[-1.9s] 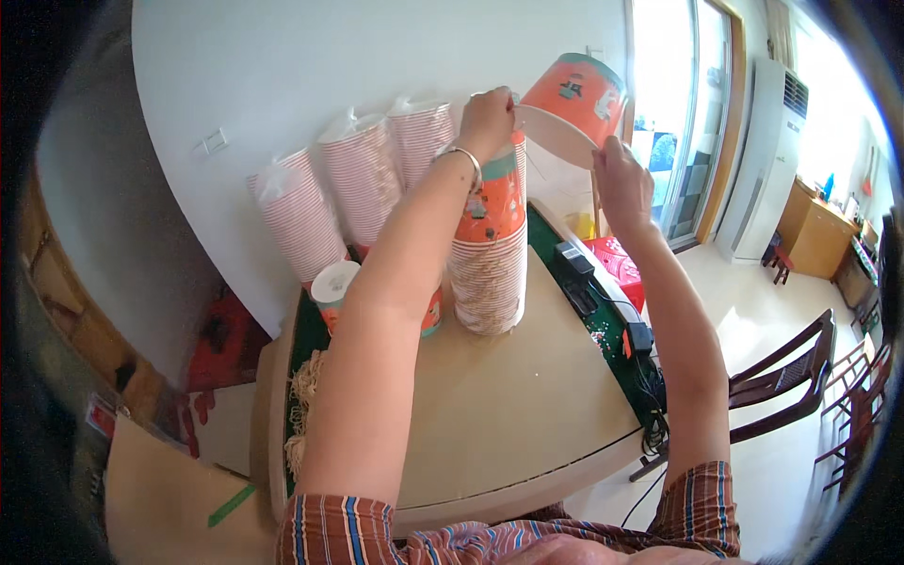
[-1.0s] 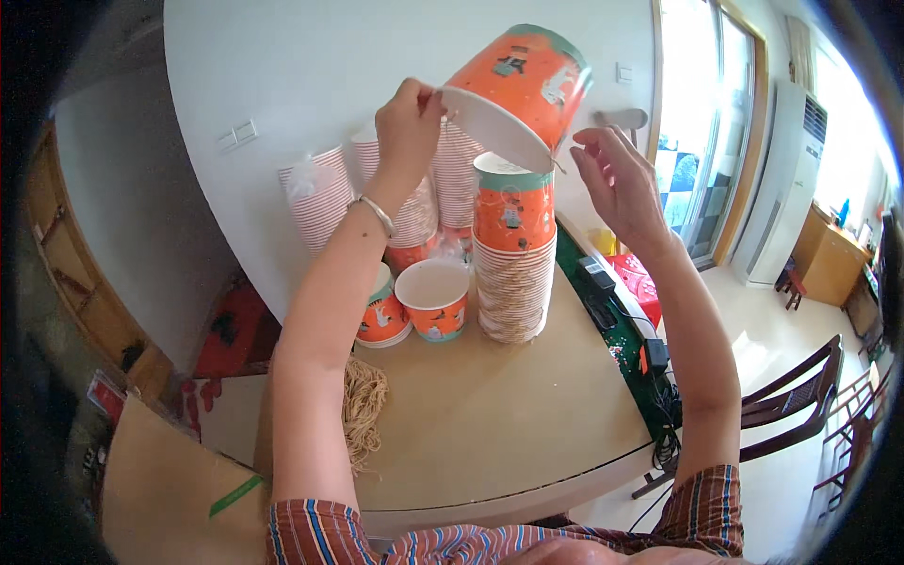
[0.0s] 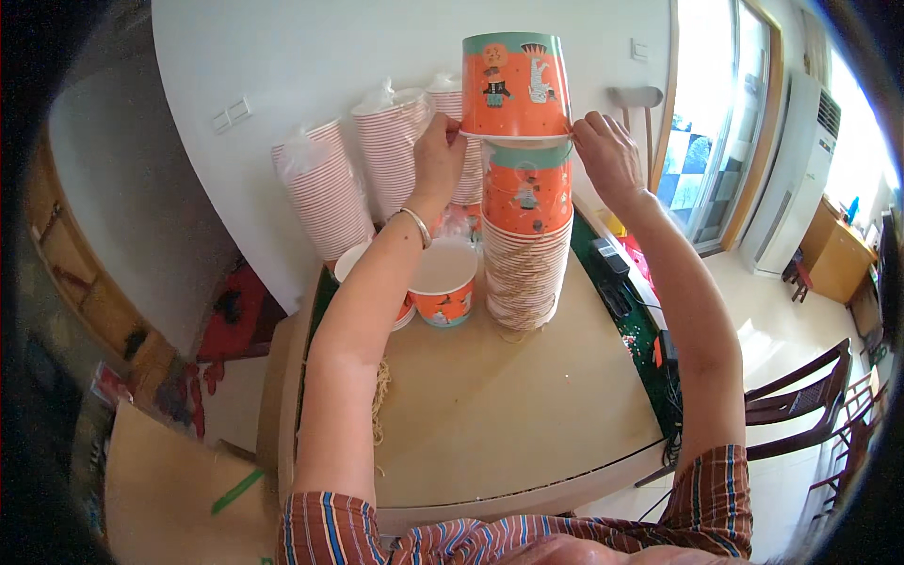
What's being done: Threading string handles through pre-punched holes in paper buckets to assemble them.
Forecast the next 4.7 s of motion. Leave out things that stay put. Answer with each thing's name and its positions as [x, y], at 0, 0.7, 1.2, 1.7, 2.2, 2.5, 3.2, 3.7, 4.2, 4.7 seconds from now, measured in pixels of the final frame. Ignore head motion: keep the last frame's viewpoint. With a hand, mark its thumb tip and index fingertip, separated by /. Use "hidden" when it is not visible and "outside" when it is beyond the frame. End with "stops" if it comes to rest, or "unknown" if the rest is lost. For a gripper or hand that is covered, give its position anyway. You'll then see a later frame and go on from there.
orange paper bucket with string handle: [516, 89] [519, 105] [520, 122] [522, 138] [524, 156] stops
left hand: [465, 130]/[456, 128] [472, 148]/[470, 132] [473, 164]/[471, 152] [472, 184]/[470, 167] [471, 198]/[470, 185] [483, 224]/[482, 206] [483, 226]/[481, 217] [500, 231]/[502, 217] [509, 236]/[507, 216] [511, 247]/[508, 237]
right hand: [576, 141]/[577, 131] [571, 167]/[567, 151] [570, 184]/[568, 166] [572, 199]/[569, 185] [571, 219]/[566, 204] [584, 200]/[584, 195] [557, 218]/[555, 219] [551, 213]/[552, 221] [547, 223]/[548, 233] [546, 224]/[550, 238]

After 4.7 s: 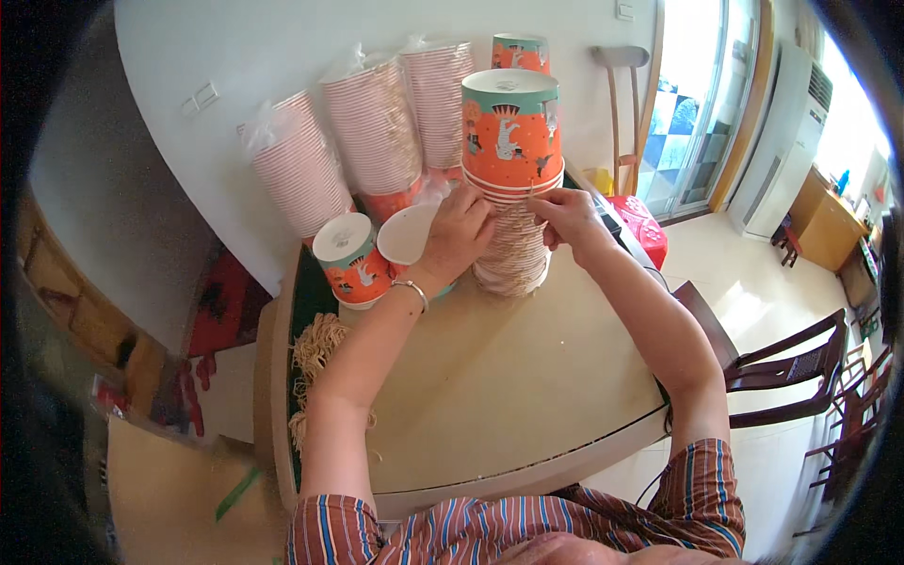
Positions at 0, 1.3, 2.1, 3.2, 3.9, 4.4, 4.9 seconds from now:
left hand: [491, 223]/[488, 213] [429, 301]/[430, 296] [403, 306]/[400, 306] [456, 161]/[460, 166] [459, 158]/[464, 164] [462, 166]/[467, 173] [469, 181]/[467, 187]
right hand: [526, 199]/[531, 213] [482, 358]/[487, 354] [473, 378]/[470, 357] [461, 382]/[458, 361] stops

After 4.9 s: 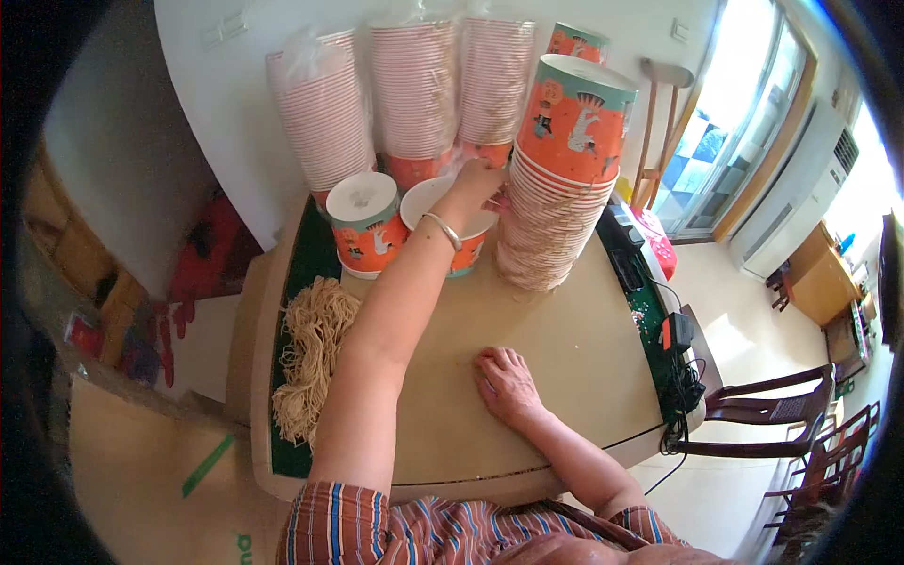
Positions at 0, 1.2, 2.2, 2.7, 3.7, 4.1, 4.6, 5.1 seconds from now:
orange paper bucket: [445, 226] [443, 228] [470, 372] [454, 361] stops
single beige string: hidden hidden hidden hidden hidden hidden [392, 460] [461, 469]
left hand: [516, 175]/[512, 180] [346, 398]/[347, 390] [310, 423]/[307, 418] [356, 442]/[356, 432] [355, 415]/[348, 414] [364, 448]/[360, 446] [405, 485]/[402, 480] [433, 485]/[432, 481]
right hand: [480, 378]/[478, 362] [461, 261]/[454, 238] [515, 413]/[505, 410] [480, 442]/[469, 434] [435, 477]/[423, 470] [437, 477]/[427, 471] [422, 485]/[401, 470] [476, 483]/[474, 479]

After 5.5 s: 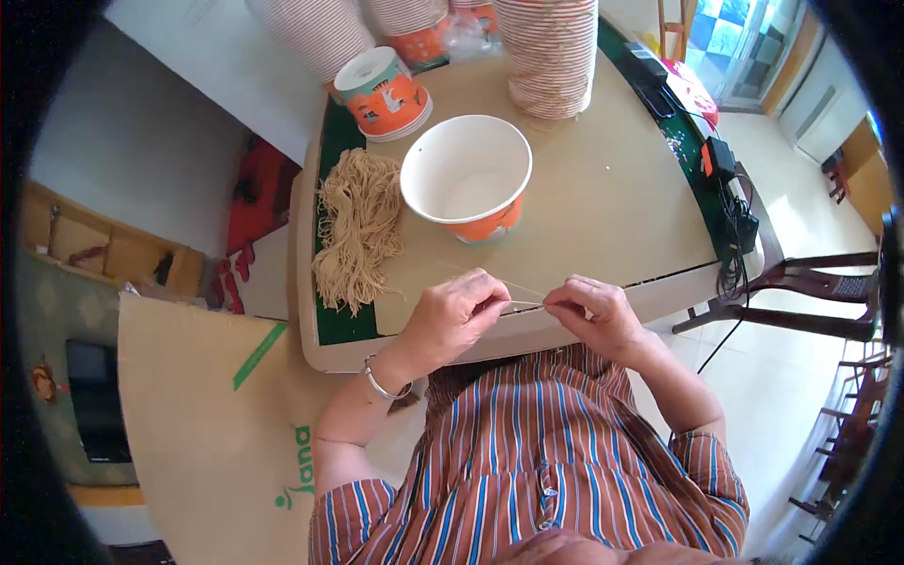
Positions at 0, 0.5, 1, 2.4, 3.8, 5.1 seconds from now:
orange paper bucket: [468, 178] [468, 178] [468, 178] [474, 177] [505, 177] [507, 180]
single beige string: [525, 298] [528, 284] [521, 290] [502, 282] [496, 277] [485, 272]
left hand: [503, 304]/[498, 299] [523, 286]/[522, 282] [517, 292]/[513, 288] [455, 229]/[451, 207] [476, 205]/[493, 187] [484, 221]/[501, 199]
right hand: [554, 310]/[552, 304] [535, 299]/[533, 270] [529, 296]/[533, 291] [520, 278]/[523, 279] [518, 233]/[525, 229] [520, 254]/[518, 247]

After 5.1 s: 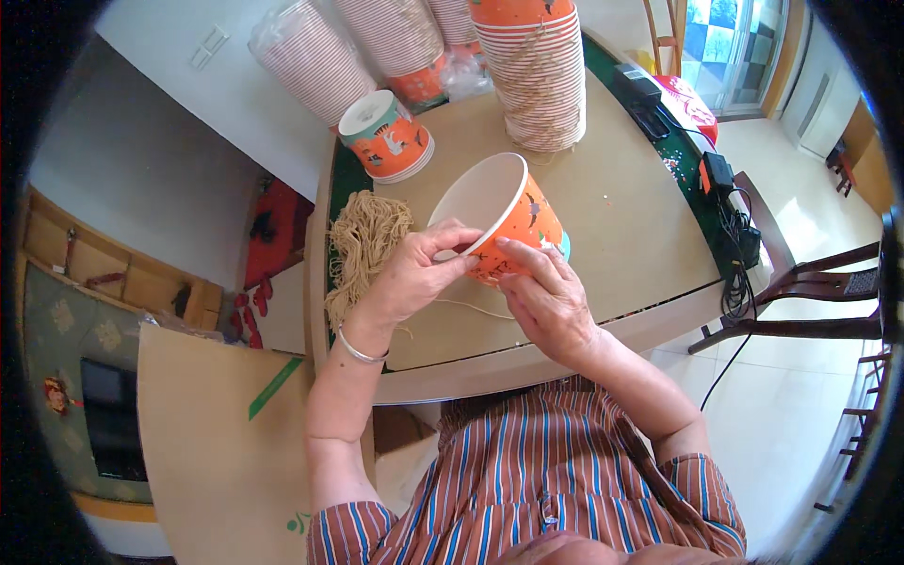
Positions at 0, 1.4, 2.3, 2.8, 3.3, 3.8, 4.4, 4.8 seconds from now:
orange paper bucket: [499, 219] [505, 222] [507, 222] [509, 222] [512, 224] [519, 228] [516, 224] [508, 226]
left hand: [477, 261]/[493, 239] [472, 269]/[488, 253] [481, 267]/[494, 252] [478, 266]/[490, 251] [478, 271]/[488, 257] [466, 252]/[473, 241] [468, 252]/[470, 246] [455, 261]/[459, 253]
right hand: [514, 290]/[511, 284] [505, 310]/[509, 306] [510, 315]/[512, 305] [514, 320]/[513, 301] [513, 316]/[511, 307] [517, 314]/[523, 311] [509, 320]/[513, 318] [512, 322]/[515, 319]

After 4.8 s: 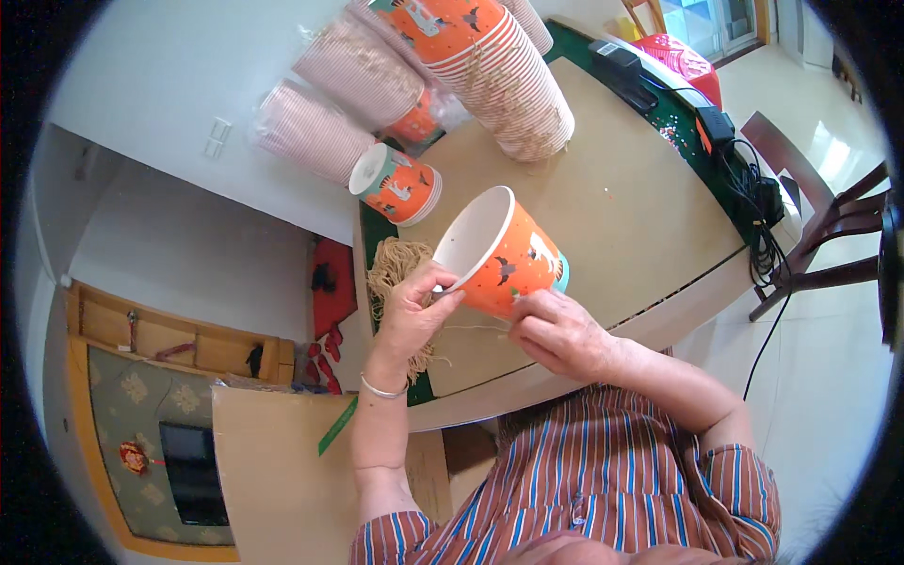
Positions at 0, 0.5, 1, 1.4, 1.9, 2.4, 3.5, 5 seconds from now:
orange paper bucket: [500, 251] [486, 248] [489, 245] [501, 240] [504, 242] [506, 243] [506, 241] [504, 230]
single beige string: [484, 328] [510, 330] [518, 331] [506, 331] [497, 331] [491, 330] [525, 332] [550, 329]
left hand: [459, 295]/[461, 287] [500, 303]/[499, 276] [503, 273]/[504, 256] [481, 272]/[484, 253] [482, 277]/[484, 255] [485, 274]/[489, 253] [513, 276]/[505, 247] [538, 292]/[534, 295]
right hand: [521, 341]/[521, 338] [532, 318]/[536, 311] [545, 306]/[544, 298] [524, 305]/[527, 300] [519, 312]/[520, 304] [522, 331]/[528, 323] [550, 280]/[556, 276] [554, 300]/[557, 292]

